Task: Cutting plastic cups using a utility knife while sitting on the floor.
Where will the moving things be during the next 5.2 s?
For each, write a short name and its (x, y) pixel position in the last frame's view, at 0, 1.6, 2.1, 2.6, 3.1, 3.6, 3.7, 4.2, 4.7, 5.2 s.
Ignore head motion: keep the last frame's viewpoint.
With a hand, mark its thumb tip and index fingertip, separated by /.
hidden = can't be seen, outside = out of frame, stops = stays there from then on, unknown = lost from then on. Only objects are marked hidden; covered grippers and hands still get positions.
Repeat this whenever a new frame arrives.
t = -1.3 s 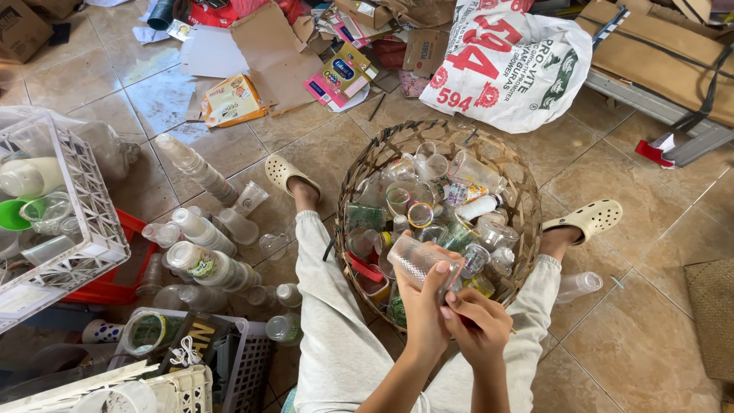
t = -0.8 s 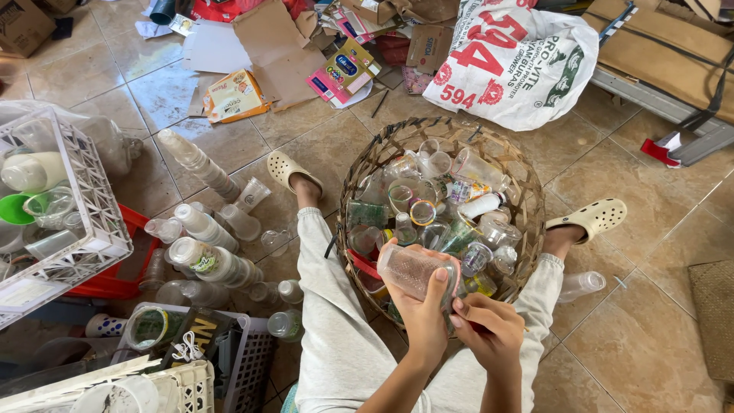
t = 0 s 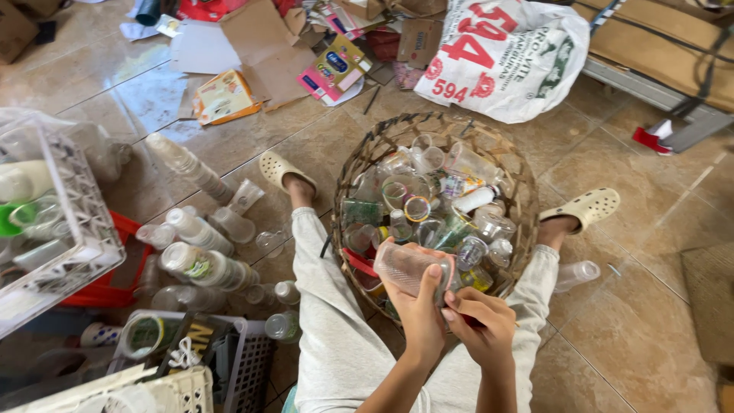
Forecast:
clear plastic cup with pink rim: (414, 271) (406, 275) (444, 286) (409, 282) (413, 285) (420, 300) (423, 302) (420, 290) (423, 279) (420, 283)
red utility knife: hidden (556, 359) (506, 333) (463, 309) (465, 314) hidden hidden hidden hidden hidden
left hand: (438, 270)/(390, 240) (412, 285)/(392, 253) (466, 287)/(419, 247) (437, 278)/(385, 249) (440, 281)/(388, 253) (445, 291)/(395, 271) (448, 294)/(397, 272) (441, 289)/(397, 257) (449, 284)/(406, 247) (449, 290)/(403, 251)
right hand: (442, 311)/(448, 302) (468, 338)/(469, 330) (466, 312)/(467, 307) (451, 320)/(453, 311) (452, 325)/(454, 317) (461, 323)/(464, 314) (465, 328)/(467, 317) (449, 334)/(452, 322) (443, 317)/(444, 310) (447, 324)/(445, 315)

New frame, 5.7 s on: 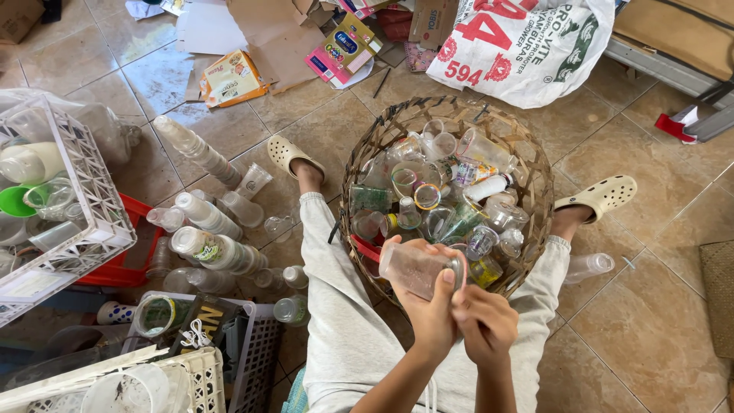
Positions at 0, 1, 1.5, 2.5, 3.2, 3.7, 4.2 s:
clear plastic cup with pink rim: (422, 271) (435, 270) (434, 272) (432, 283) (435, 282) (445, 288) (441, 277)
left hand: (455, 273)/(403, 238) (456, 276)/(421, 237) (455, 273)/(417, 238) (465, 290)/(415, 255) (468, 288)/(418, 253) (474, 296)/(426, 257) (464, 283)/(423, 244)
right hand: (455, 308)/(454, 297) (460, 311)/(461, 304) (459, 317)/(461, 308) (471, 318)/(475, 306) (473, 312)/(474, 302) (487, 309)/(485, 297) (480, 315)/(482, 305)

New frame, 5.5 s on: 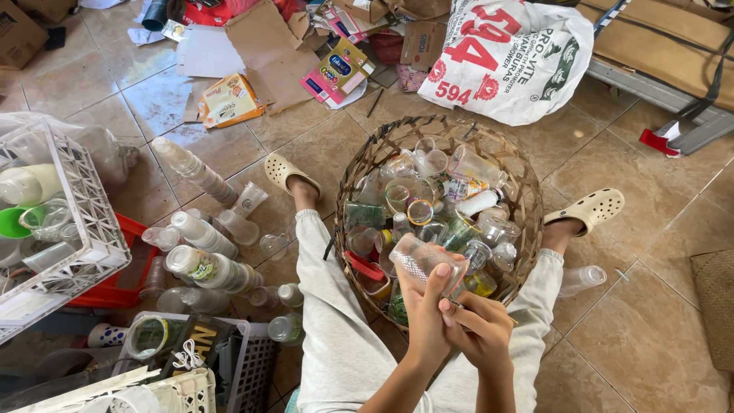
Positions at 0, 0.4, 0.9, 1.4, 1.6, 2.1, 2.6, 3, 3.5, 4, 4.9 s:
clear plastic cup with pink rim: (428, 264) (417, 270) (413, 281) (424, 287) (424, 288) (424, 288) (399, 268) (432, 246) (441, 297) hidden hidden
red utility knife: (456, 304) hidden hidden hidden hidden hidden (465, 311) (503, 305) (504, 298) (508, 299) (519, 291)
left hand: (443, 269)/(425, 243) (440, 273)/(393, 242) (440, 280)/(388, 249) (451, 287)/(397, 255) (453, 291)/(400, 256) (455, 293)/(400, 258) (424, 265)/(373, 241) (451, 249)/(423, 225) (436, 303)/(417, 280) (471, 279)/(481, 300) (484, 319)/(486, 312)
right hand: (440, 312)/(441, 304) (445, 308)/(444, 295) (452, 324)/(455, 315) (465, 316)/(465, 309) (469, 321)/(469, 311) (467, 326)/(469, 314) (480, 294)/(483, 270) (537, 274)/(547, 240) (534, 270)/(545, 234) (540, 275)/(551, 243) (563, 276)/(517, 281)

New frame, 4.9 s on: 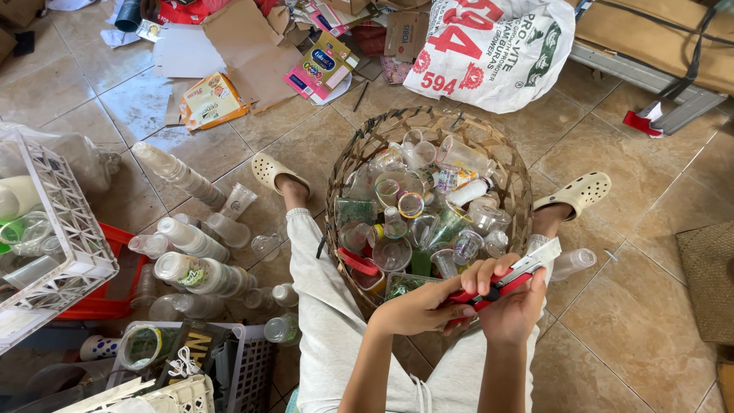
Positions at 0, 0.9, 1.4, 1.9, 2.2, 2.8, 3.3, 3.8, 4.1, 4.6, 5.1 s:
red utility knife: (502, 283) (480, 258) (482, 252) (484, 244) (490, 256) (506, 256) (528, 273) (507, 273) (485, 253) (504, 267) (491, 272)
left hand: (469, 313)/(472, 306) (461, 287)/(458, 274) (465, 273)/(476, 266) (473, 273)/(472, 250) (484, 283)/(475, 255) (491, 281)/(496, 247) (502, 309)/(526, 271) (490, 303)/(500, 255) (475, 275)/(474, 232) (424, 299)/(412, 289) (413, 295)/(410, 278)
right hand: (544, 267)/(498, 274) (476, 269)/(484, 263) (475, 269)/(476, 262) (487, 257)/(473, 263) (504, 257)/(479, 277) (515, 258)/(491, 273) (535, 261)/(532, 242) (518, 262)/(500, 255) (502, 250)/(487, 227) (515, 245)/(496, 239) (493, 254)/(517, 220)

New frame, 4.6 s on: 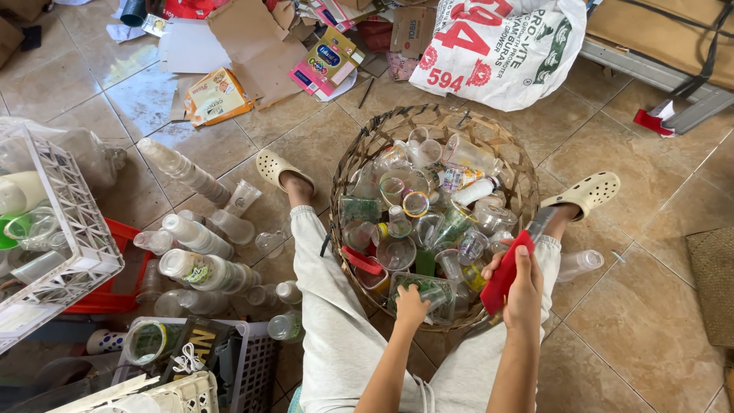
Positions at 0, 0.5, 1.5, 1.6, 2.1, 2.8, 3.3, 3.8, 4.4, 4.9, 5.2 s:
clear plastic cup with pink rim: (432, 295) (431, 294) (410, 232) (409, 231) (410, 232) (455, 259) (450, 248) (461, 257) (464, 263) (463, 264) (462, 253)
red utility knife: (509, 268) (496, 273) (484, 321) (484, 321) (487, 324) (510, 312) (492, 314) (481, 323) (477, 330) (481, 326) (484, 322)
left hand: (427, 298)/(415, 287) (417, 294)/(414, 276) (382, 242)/(376, 219) (380, 242)/(375, 218) (383, 245)/(382, 217) (424, 272)/(419, 230) (430, 276)/(406, 244) (433, 280)/(412, 264) (435, 282)/(415, 265) (437, 283)/(417, 267) (439, 280)/(420, 257)
right hand: (521, 246)/(502, 240) (498, 255)/(524, 221) (474, 317)/(478, 258) (473, 318)/(476, 263) (476, 321)/(481, 256) (477, 296)/(496, 275) (476, 288)/(472, 272) (478, 284)/(474, 282) (480, 287)/(475, 286) (482, 287)/(475, 284) (484, 287)/(477, 270)

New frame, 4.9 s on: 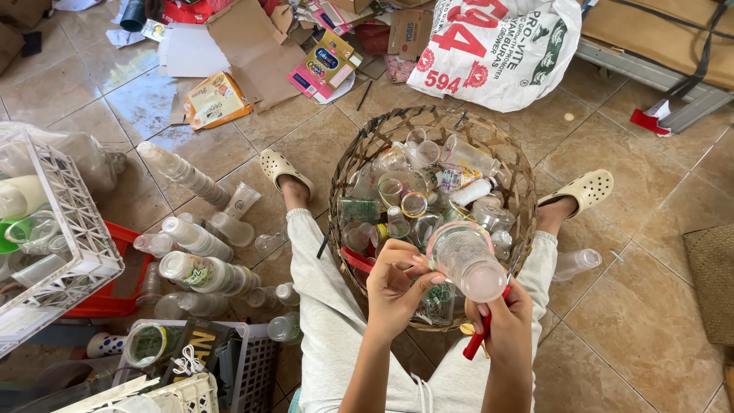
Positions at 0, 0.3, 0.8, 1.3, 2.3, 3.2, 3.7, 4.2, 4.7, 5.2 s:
clear plastic cup with pink rim: (466, 260) (464, 250) (477, 243) (425, 257) (427, 261) (415, 253) (414, 263) (420, 267) (415, 264) (375, 250)
red utility knife: (484, 322) (488, 318) (507, 310) (481, 309) (480, 306) (511, 298) (478, 307) (480, 307) (474, 300) (484, 293)
left hand: (440, 279)/(420, 263) (442, 276)/(424, 254) (454, 272)/(447, 244) (441, 265)/(422, 225) (441, 264)/(424, 236) (416, 254)/(415, 231) (432, 265)/(404, 234) (445, 274)/(412, 241) (434, 264)/(411, 238) (378, 248)/(370, 224)
right hand: (484, 283)/(477, 280) (487, 284)/(479, 267) (500, 287)/(499, 267) (462, 291)/(458, 281) (462, 289)/(461, 280) (489, 279)/(491, 269) (460, 289)/(455, 276) (464, 287)/(458, 279) (455, 284)/(457, 273) (458, 284)/(457, 278)

